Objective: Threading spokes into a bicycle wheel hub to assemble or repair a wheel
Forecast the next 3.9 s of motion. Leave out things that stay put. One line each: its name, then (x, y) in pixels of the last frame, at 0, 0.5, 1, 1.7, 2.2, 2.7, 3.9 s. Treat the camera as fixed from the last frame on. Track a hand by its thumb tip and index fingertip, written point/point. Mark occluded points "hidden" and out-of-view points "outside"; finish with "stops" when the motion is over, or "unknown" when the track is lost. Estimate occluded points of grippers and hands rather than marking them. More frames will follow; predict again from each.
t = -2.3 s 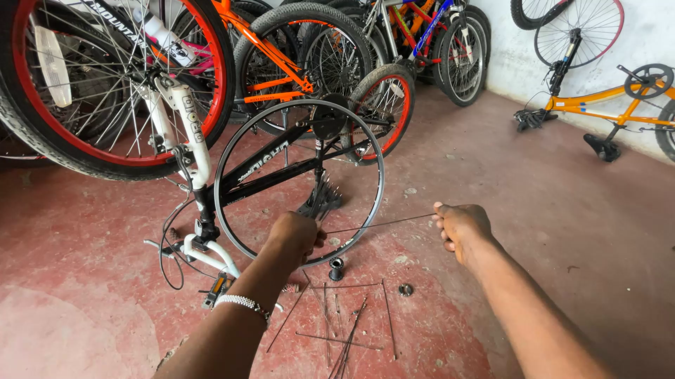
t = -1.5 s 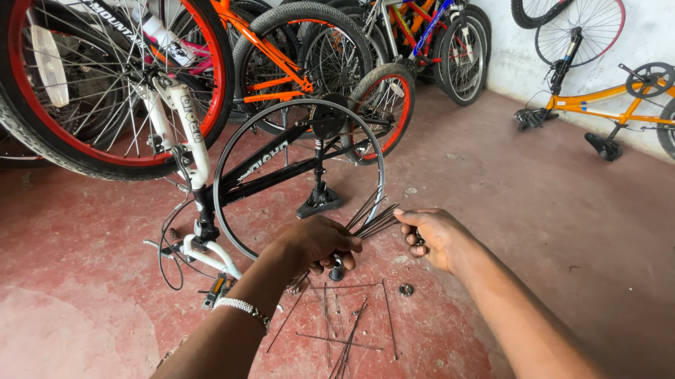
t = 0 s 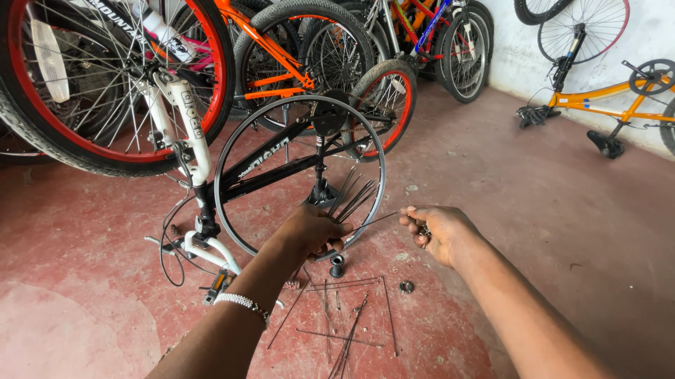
right hand: (411, 208)/(408, 214) (403, 211)/(403, 211) (403, 212)/(403, 216) (403, 195)/(404, 218) (413, 193)/(409, 220) (412, 195)/(408, 222) (405, 200)/(406, 218)

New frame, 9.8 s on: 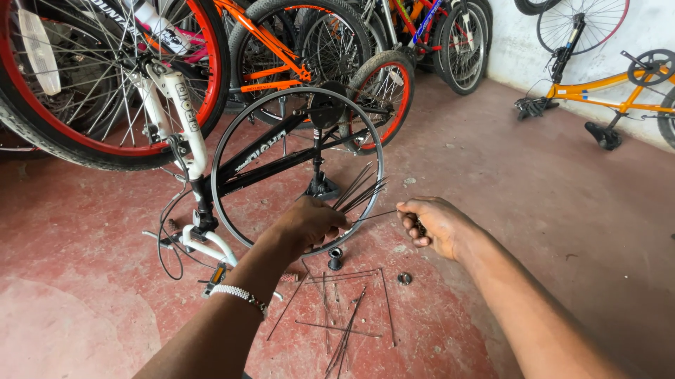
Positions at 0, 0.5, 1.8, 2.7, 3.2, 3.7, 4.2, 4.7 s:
bundle of black spokes: (333, 211) (335, 213) (322, 238) (313, 200) (345, 227) (348, 225) (341, 225) (337, 227)
single black spoke: (352, 222) (352, 221) (394, 204) (337, 277) (299, 325) stops
handful of metal spoke nipples: (418, 226) (417, 227) hidden hidden (403, 225) (407, 225) (409, 230) (418, 232)
left hand: (348, 224)/(343, 226) (353, 224)/(348, 224) (334, 232)/(338, 239) (321, 179)/(331, 184) (362, 204)/(369, 225) (367, 222)/(366, 237) (363, 228)/(358, 237) (354, 232)/(351, 238)
right hand: (398, 206)/(403, 214) (394, 198)/(398, 216) (461, 171)/(444, 183) (399, 216)/(400, 223) (376, 193)/(375, 205) (386, 204)/(388, 209) (390, 214)/(391, 216) (410, 230)/(400, 222)

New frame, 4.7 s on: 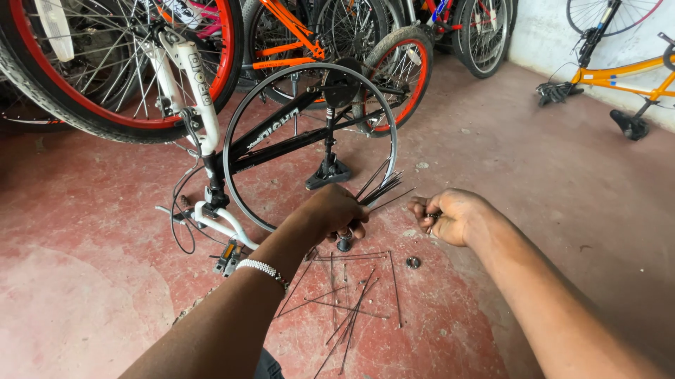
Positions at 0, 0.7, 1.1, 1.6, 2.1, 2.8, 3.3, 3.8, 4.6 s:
bundle of black spokes: (351, 207) (351, 206) (348, 203) (347, 202) (348, 201) (347, 200) (334, 206) (331, 188) (351, 201)
single black spoke: (369, 211) (372, 209) (372, 207) (371, 206) (373, 206) (374, 203) (397, 195) (404, 183) (334, 180)
handful of metal spoke nipples: (432, 216) (442, 207) (439, 206) (439, 206) (439, 209) (441, 204) hidden hidden (418, 200)
left hand: (368, 213)/(365, 219) (364, 213)/(362, 218) (359, 211)/(360, 215) (360, 211)/(360, 215) (362, 210)/(360, 213) (366, 208)/(361, 209) (353, 201)/(353, 212) (351, 195)/(339, 197) (358, 165)/(366, 177)
right hand: (425, 213)/(415, 204) (428, 182)/(428, 190) (421, 180)/(422, 192) (420, 178)/(422, 191) (417, 178)/(423, 195) (423, 178)/(422, 187) (459, 163)/(449, 175) (471, 156)/(459, 169) (398, 173)/(398, 181)

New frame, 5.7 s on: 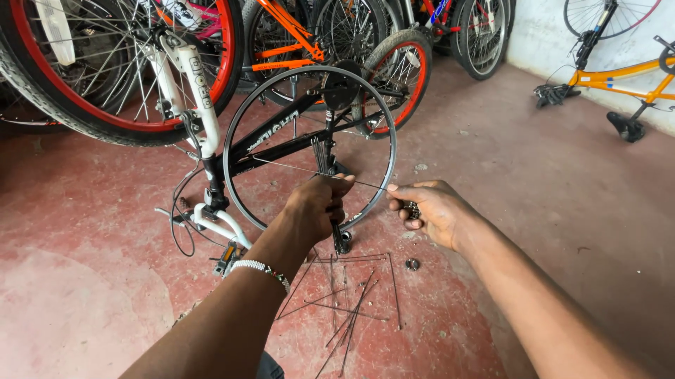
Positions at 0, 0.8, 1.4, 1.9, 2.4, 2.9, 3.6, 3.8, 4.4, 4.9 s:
single black spoke: (321, 174) (318, 189) (318, 181) stops
right hand: (389, 189)/(390, 197) (383, 188)/(385, 194) (382, 184)/(382, 197) (386, 180)/(386, 201) (388, 175)/(387, 205) (385, 190)/(389, 205) (381, 194)/(386, 209) (382, 183)/(382, 212) (384, 190)/(386, 214) (378, 192)/(381, 214)

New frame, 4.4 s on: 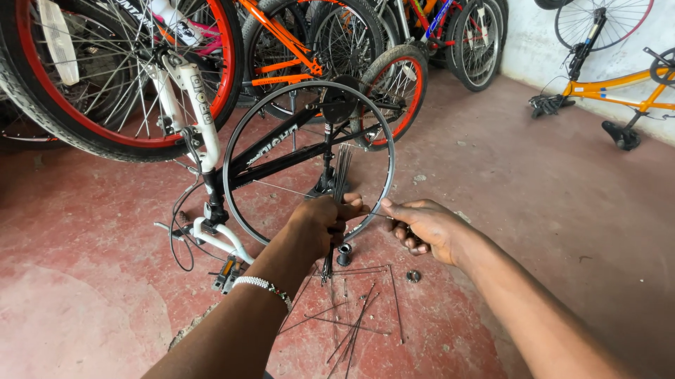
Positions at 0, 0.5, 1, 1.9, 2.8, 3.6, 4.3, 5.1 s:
bundle of black spokes: (336, 212) (335, 212) (335, 212) (334, 208) (329, 219) (353, 239) (346, 223) (342, 221)
handful of metal spoke nipples: (410, 234) (408, 235) (412, 232) (413, 234) hidden (418, 232) (424, 229) (429, 225)
left hand: (358, 205)/(354, 199) (354, 205)/(352, 201) (355, 203)/(351, 199) (352, 202)/(352, 194) (328, 206)/(342, 208) (371, 222)/(370, 228) (362, 229)/(355, 230) (356, 228)/(351, 229)
right hand: (383, 203)/(386, 226) (377, 205)/(381, 227) (385, 197)/(389, 223) (382, 210)/(386, 220) (397, 233)/(402, 241) (392, 208)/(395, 214) (414, 225)/(405, 216) (411, 209)/(409, 211)

